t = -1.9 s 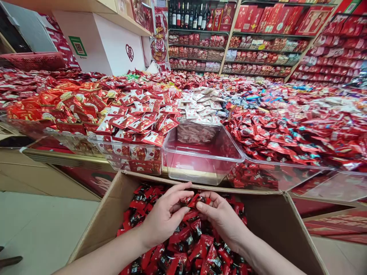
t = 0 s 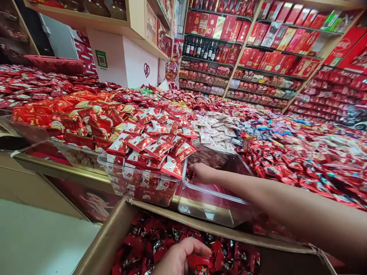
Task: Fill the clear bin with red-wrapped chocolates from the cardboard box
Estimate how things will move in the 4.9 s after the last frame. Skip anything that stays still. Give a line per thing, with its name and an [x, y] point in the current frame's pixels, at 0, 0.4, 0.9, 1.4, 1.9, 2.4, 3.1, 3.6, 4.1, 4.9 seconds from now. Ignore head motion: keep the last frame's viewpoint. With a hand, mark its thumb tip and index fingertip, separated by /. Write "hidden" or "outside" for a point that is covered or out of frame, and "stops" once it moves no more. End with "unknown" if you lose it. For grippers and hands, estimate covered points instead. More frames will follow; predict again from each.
red and black wrapped chocolate: [200, 263] [198, 249] [204, 247] [214, 243] [244, 211] [212, 184] [199, 173] [198, 173] hidden hidden
left hand: outside/[208, 254] [206, 265]/[203, 232] [202, 248]/[203, 221] [200, 238]/[203, 225] [194, 233]/[200, 230] [202, 257]/[205, 252] outside outside unknown
right hand: [194, 182]/[191, 176] [199, 168]/[196, 166] [217, 266]/[209, 260] [230, 262]/[226, 258] [267, 245]/[258, 237] [214, 190]/[215, 189] [205, 183]/[205, 182] [208, 181]/[205, 178] outside [199, 265]/[199, 260]

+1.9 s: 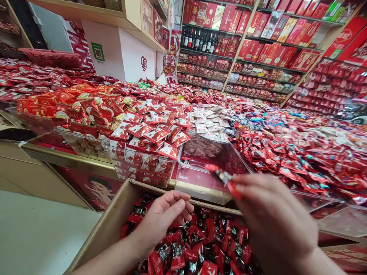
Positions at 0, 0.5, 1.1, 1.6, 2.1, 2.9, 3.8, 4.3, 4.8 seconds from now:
red and black wrapped chocolate: [224, 178] [204, 166] [194, 161] [193, 161] hidden hidden hidden hidden hidden
red and black wrapped chocolate: hidden hidden hidden hidden hidden [191, 227] [209, 156] [201, 161] hidden
left hand: [185, 202]/[191, 200] [192, 220]/[195, 218] [194, 238]/[199, 238] [187, 249]/[193, 243] unknown
right hand: [239, 201]/[231, 193] [207, 174]/[207, 174] [199, 169]/[199, 169] [201, 167]/[199, 165] [204, 237]/[199, 239] [192, 235]/[193, 231] [213, 161]/[212, 160] [206, 172]/[204, 168] unknown

